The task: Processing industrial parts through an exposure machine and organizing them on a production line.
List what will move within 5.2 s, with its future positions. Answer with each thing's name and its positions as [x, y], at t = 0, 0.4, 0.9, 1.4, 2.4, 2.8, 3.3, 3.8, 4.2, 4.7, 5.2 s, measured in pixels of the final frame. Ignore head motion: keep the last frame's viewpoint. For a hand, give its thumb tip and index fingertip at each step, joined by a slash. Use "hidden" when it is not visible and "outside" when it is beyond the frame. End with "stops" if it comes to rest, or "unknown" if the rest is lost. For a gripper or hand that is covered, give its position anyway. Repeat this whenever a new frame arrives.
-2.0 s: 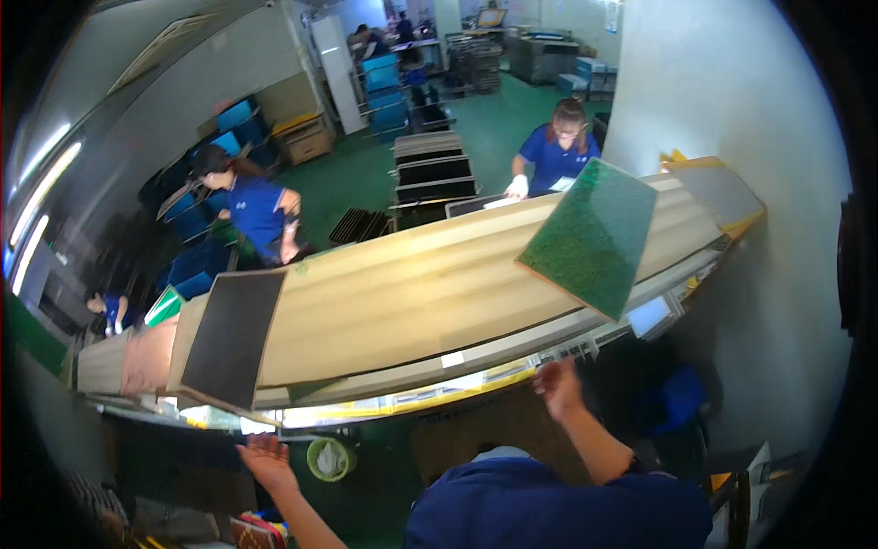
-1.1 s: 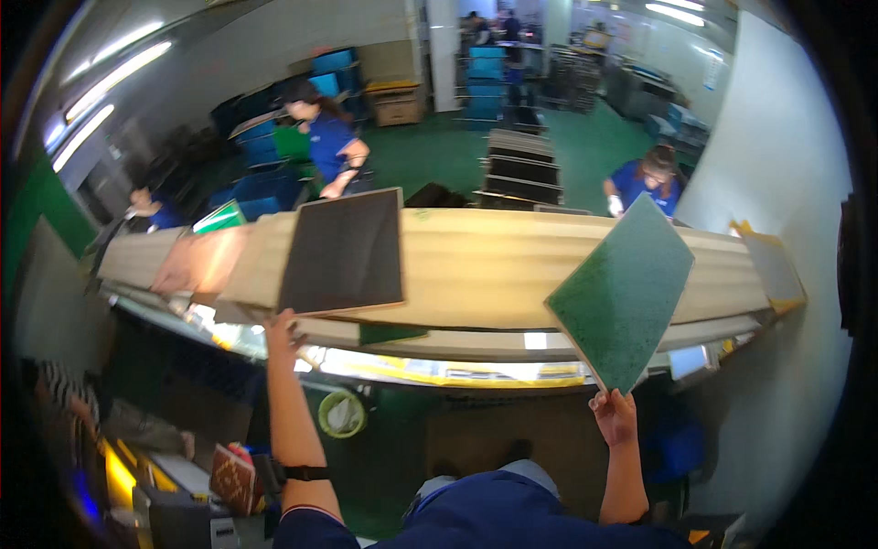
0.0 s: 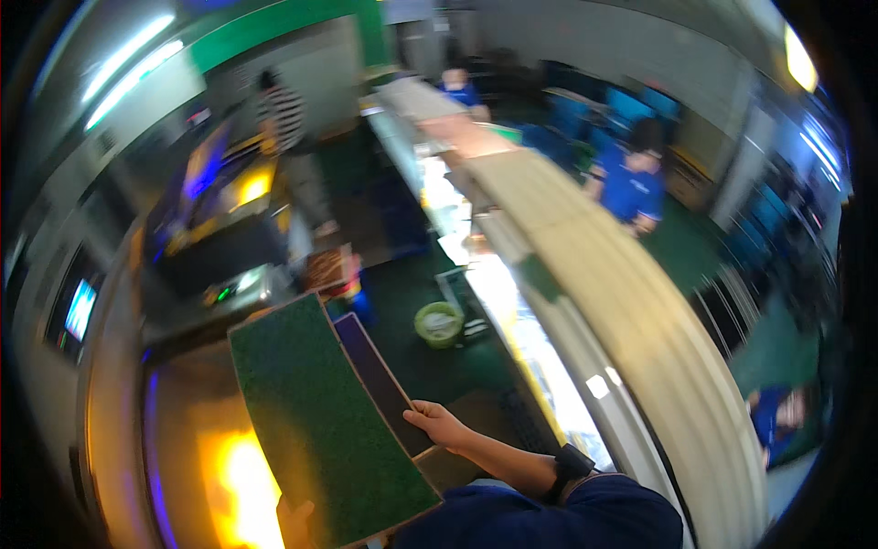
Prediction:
green circuit board: [318, 425] outside outside outside outside stops
dark copper-edged board: [381, 382] [255, 480] [227, 494] [204, 506] stops
yellow squeegee: hidden hidden hidden hidden hidden hidden hidden [381, 489] [405, 369] outside outside
exposure tray with clear lid and black handle: [117, 398] [117, 398] [117, 398] outside [237, 507] [238, 488] stops
left hand: [314, 497]/[297, 471] outside outside unknown
right hand: [408, 413]/[401, 415] [287, 448]/[291, 446] [257, 500]/[239, 488] [96, 452]/[69, 433] [360, 492]/[353, 478] [319, 441]/[325, 445] [356, 502]/[356, 500] [387, 482]/[384, 481] [459, 386]/[453, 379] [296, 512]/[284, 522] [195, 525]/[187, 532]

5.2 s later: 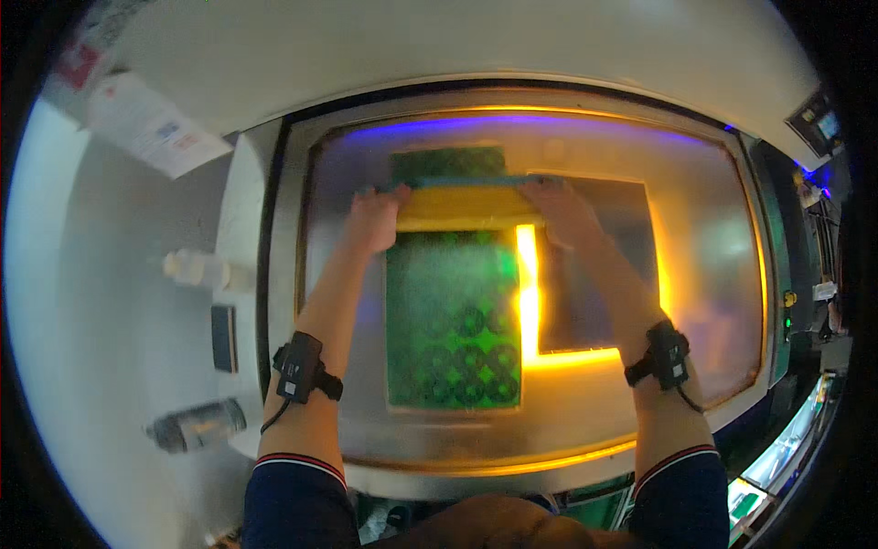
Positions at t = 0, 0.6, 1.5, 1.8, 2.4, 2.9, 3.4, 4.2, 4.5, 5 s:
yellow squeegee: [464, 205] [445, 191] [576, 301] [580, 146] [632, 405] [639, 383] [641, 386] [581, 303] [555, 166] [565, 224]
left hand: [383, 221]/[404, 191] [368, 212]/[387, 182] [496, 322]/[518, 278] [519, 156]/[542, 128] [579, 390]/[604, 364] [584, 450]/[593, 415] [590, 451]/[602, 413] [501, 327]/[526, 285] [473, 180]/[500, 151] [495, 250]/[512, 216]
right hand: [548, 216]/[525, 188] [524, 201]/[502, 178] [637, 305]/[624, 280] [642, 168]/[623, 140] [668, 383]/[665, 371] [758, 336]/[775, 323] [766, 338]/[784, 332] [634, 313]/[622, 286] [621, 178]/[594, 152] [627, 247]/[611, 228]

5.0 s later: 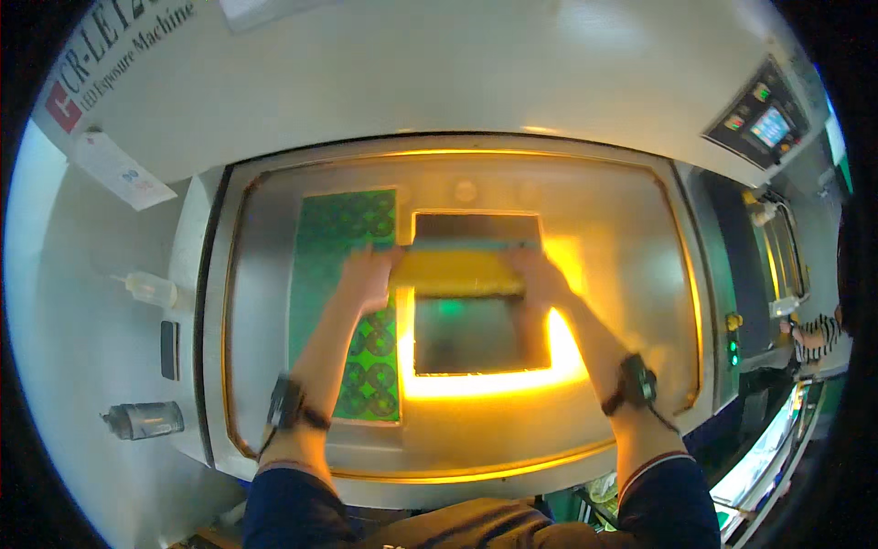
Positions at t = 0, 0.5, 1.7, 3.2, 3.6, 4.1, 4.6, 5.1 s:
dark copper-edged board: hidden hidden [343, 256] hidden [385, 422] [341, 445] outside hidden
yellow squeegee: [456, 270] [485, 424] [538, 435] hidden hidden hidden hidden hidden
exposure tray with clear lid and black handle: hidden hidden [424, 283] [445, 338] [448, 390] hidden hidden hidden
left hand: [381, 296]/[399, 265] [422, 462]/[432, 428] [353, 523]/[343, 502] [118, 510]/[122, 464] [139, 515]/[130, 467] [344, 470]/[332, 424] [348, 484]/[353, 460] outside/[453, 542]
right hand: [523, 289]/[507, 271] [552, 416]/[534, 402] [471, 408]/[472, 386] [462, 371]/[484, 351] [445, 393]/[484, 377] [420, 429]/[448, 432] [438, 548]/[438, 541] outside

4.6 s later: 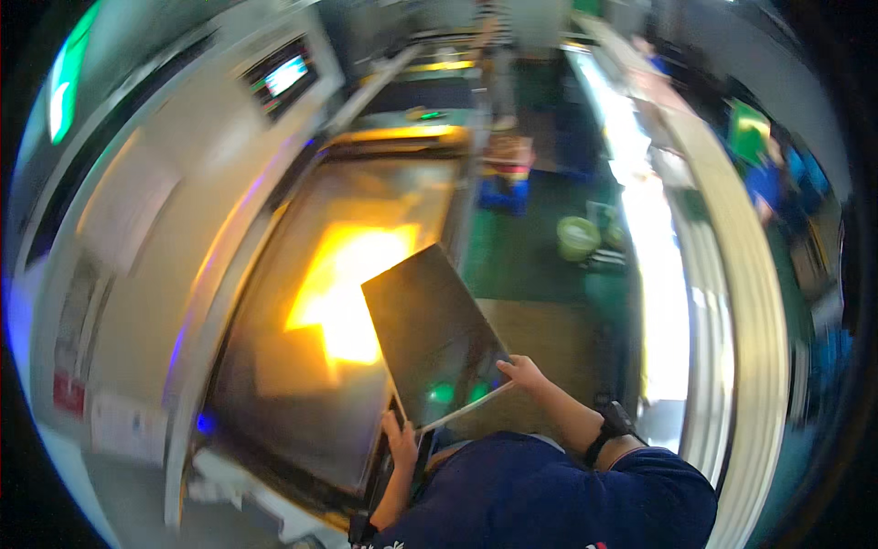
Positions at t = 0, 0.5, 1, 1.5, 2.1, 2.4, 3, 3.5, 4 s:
dark copper-edged board: [435, 336] [705, 379] [713, 422] [714, 405] [714, 405] [714, 405] [714, 405] hidden hidden
cream patterned board: hidden hidden hidden hidden hidden hidden [744, 454] [667, 359] [337, 361]
left hand: [409, 425]/[391, 414] [523, 375]/[522, 362] [527, 375]/[527, 370] [502, 341]/[499, 339] [542, 378]/[544, 375] [576, 392]/[578, 386] [640, 418]/[634, 424] [580, 381]/[589, 369] [359, 388]/[355, 384]
right hand: [496, 367]/[498, 369] [623, 451]/[614, 448] [637, 445]/[629, 442] [572, 449]/[554, 456] [685, 427]/[704, 422] [749, 457]/[766, 467] [684, 474]/[696, 458] [628, 434]/[629, 417] [522, 392]/[511, 373]

